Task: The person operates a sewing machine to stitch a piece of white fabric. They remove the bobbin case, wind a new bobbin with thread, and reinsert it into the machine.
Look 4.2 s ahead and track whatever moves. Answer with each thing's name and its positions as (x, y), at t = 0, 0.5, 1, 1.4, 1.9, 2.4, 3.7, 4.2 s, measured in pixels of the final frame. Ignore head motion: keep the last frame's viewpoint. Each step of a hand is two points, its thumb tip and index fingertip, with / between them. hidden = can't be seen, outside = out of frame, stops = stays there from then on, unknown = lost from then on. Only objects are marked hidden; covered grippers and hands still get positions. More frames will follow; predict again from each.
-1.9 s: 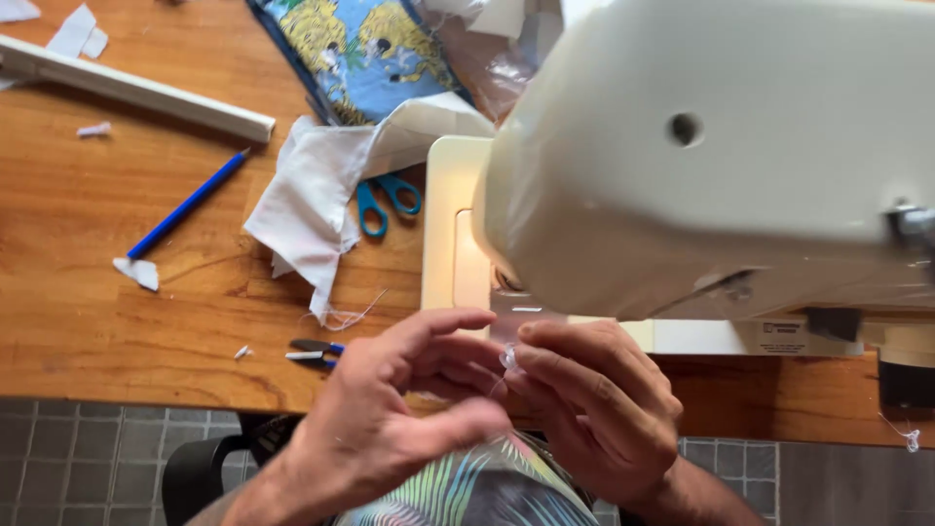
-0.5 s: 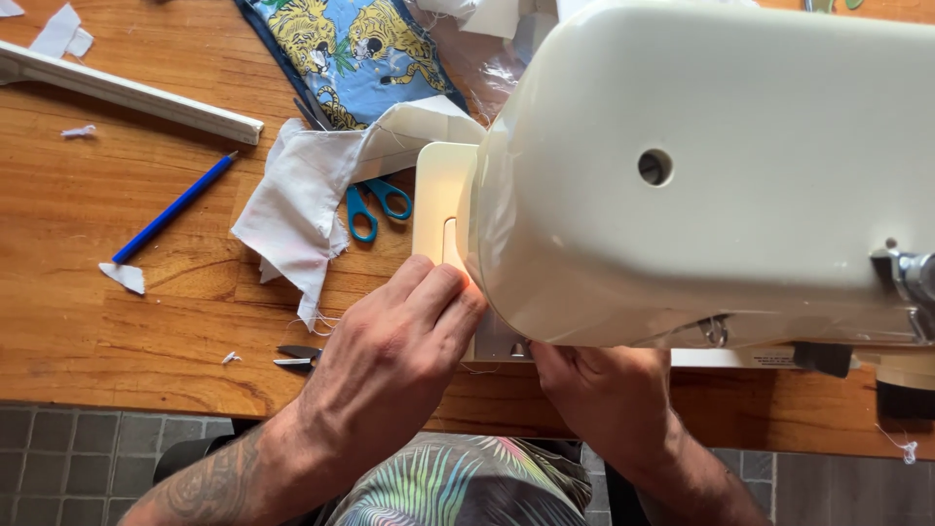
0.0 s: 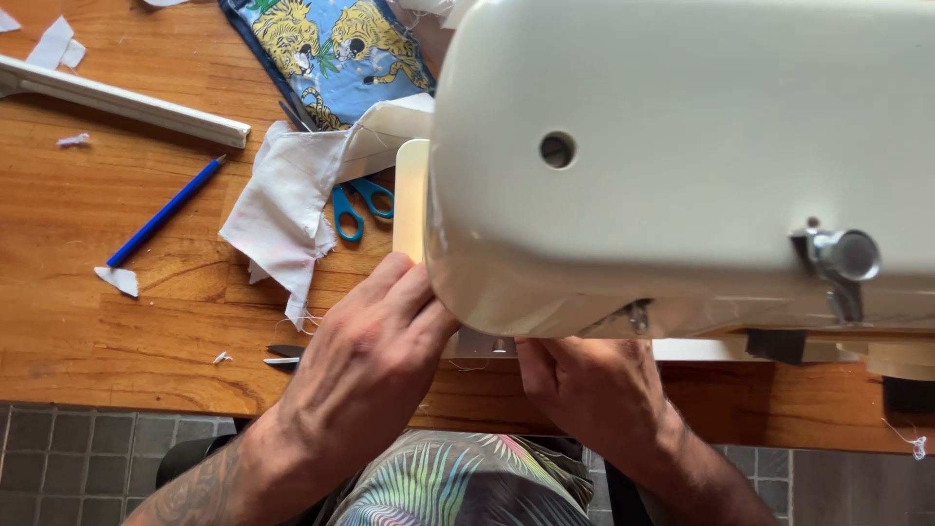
metal bobbin cover slide plate: (486, 345) (486, 345) (486, 345) (486, 345) (486, 345) (486, 345) (480, 316) (490, 294)
left hand: (448, 309)/(457, 312) (428, 291)/(431, 308) (473, 310)/(473, 295) (454, 298)/(431, 295) (423, 259)/(414, 252) (448, 249)/(419, 239) (402, 215)/(390, 222) (380, 199)/(368, 202)
right hand: (529, 318)/(541, 353) (528, 321)/(533, 342) (524, 319)/(503, 307) (521, 311)/(507, 320) (526, 312)/(495, 295) (525, 318)/(504, 302) (495, 331)/(499, 309) (503, 309)/(519, 307)

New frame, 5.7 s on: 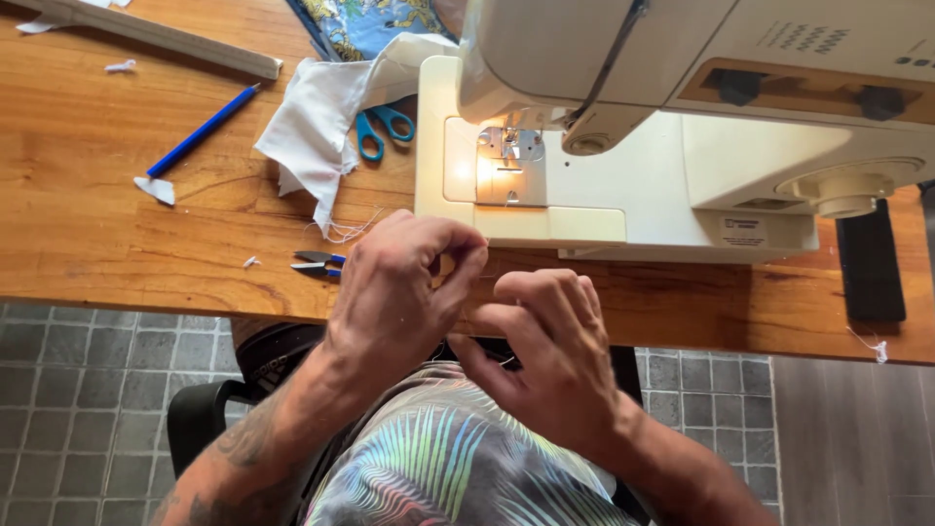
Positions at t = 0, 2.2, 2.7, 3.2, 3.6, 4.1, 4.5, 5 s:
blue thread snips: (320, 264) (320, 264) (320, 264) (320, 264) (320, 264) (320, 264) (320, 264) (364, 273)
white sewing thread: (486, 245) (484, 263) (481, 263) (476, 264) (435, 264) (446, 269) (433, 267) (422, 269)
left hand: (484, 253)/(477, 261) (474, 249)/(471, 259) (472, 254)/(472, 254) (457, 263)/(452, 271) (424, 264)/(429, 262) (425, 281)/(419, 250) (421, 265)/(423, 269) (368, 267)/(354, 250)

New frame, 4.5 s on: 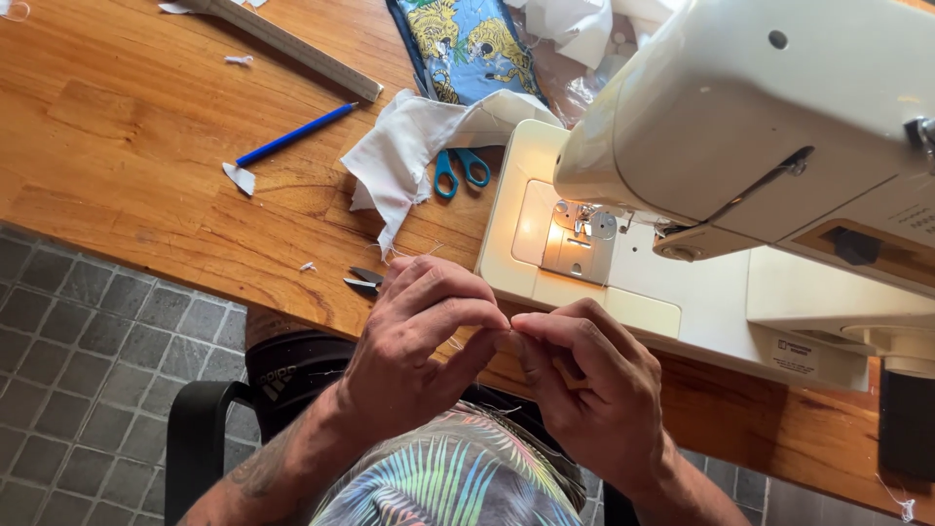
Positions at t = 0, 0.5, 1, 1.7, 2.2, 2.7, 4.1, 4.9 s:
blue thread snips: (364, 282) (415, 302) (373, 283) (420, 323) (434, 337) (442, 342) (362, 235) (359, 215)
white sewing thread: (510, 327) (495, 325) (479, 327) (472, 325) (465, 317) (458, 318) (616, 271) (607, 260)
left hand: (502, 325)/(500, 327) (430, 302)/(421, 283) (421, 332)/(388, 317) (409, 343)/(435, 321) (425, 360)/(465, 337) (432, 368)/(459, 371) (367, 251)/(345, 217) (367, 256)/(347, 225)
right hand: (512, 339)/(516, 326) (507, 329)/(508, 327) (492, 333)/(491, 330) (488, 337)/(484, 333) (474, 335)/(475, 332) (463, 338)/(467, 333) (629, 251)/(632, 256) (617, 264)/(635, 250)

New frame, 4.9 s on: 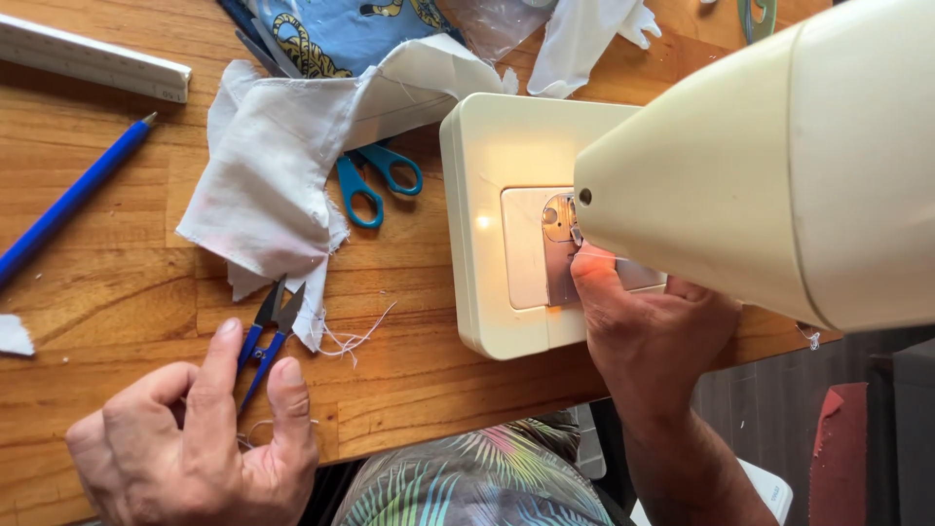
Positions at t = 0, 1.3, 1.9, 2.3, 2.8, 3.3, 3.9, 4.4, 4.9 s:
white sewing thread: (590, 254) (603, 252) (609, 260) (610, 260) (610, 255) (609, 252) (597, 258) (579, 234) (569, 204)
left hand: (284, 358)/(227, 322) (286, 377)/(246, 340) (284, 393)/(297, 370) (291, 377)/(245, 336) (290, 371)/(231, 332) (274, 385)/(291, 366) (341, 368)/(270, 327) (571, 232)/(540, 232) (547, 203)/(535, 202)
right hand: (600, 255)/(624, 240) (608, 235)/(629, 211) (608, 230)/(629, 211) (608, 230)/(625, 217) (601, 229)/(629, 214) (603, 223)/(669, 195) (588, 235)/(602, 209) (591, 258)/(574, 226) (566, 245)/(564, 201)

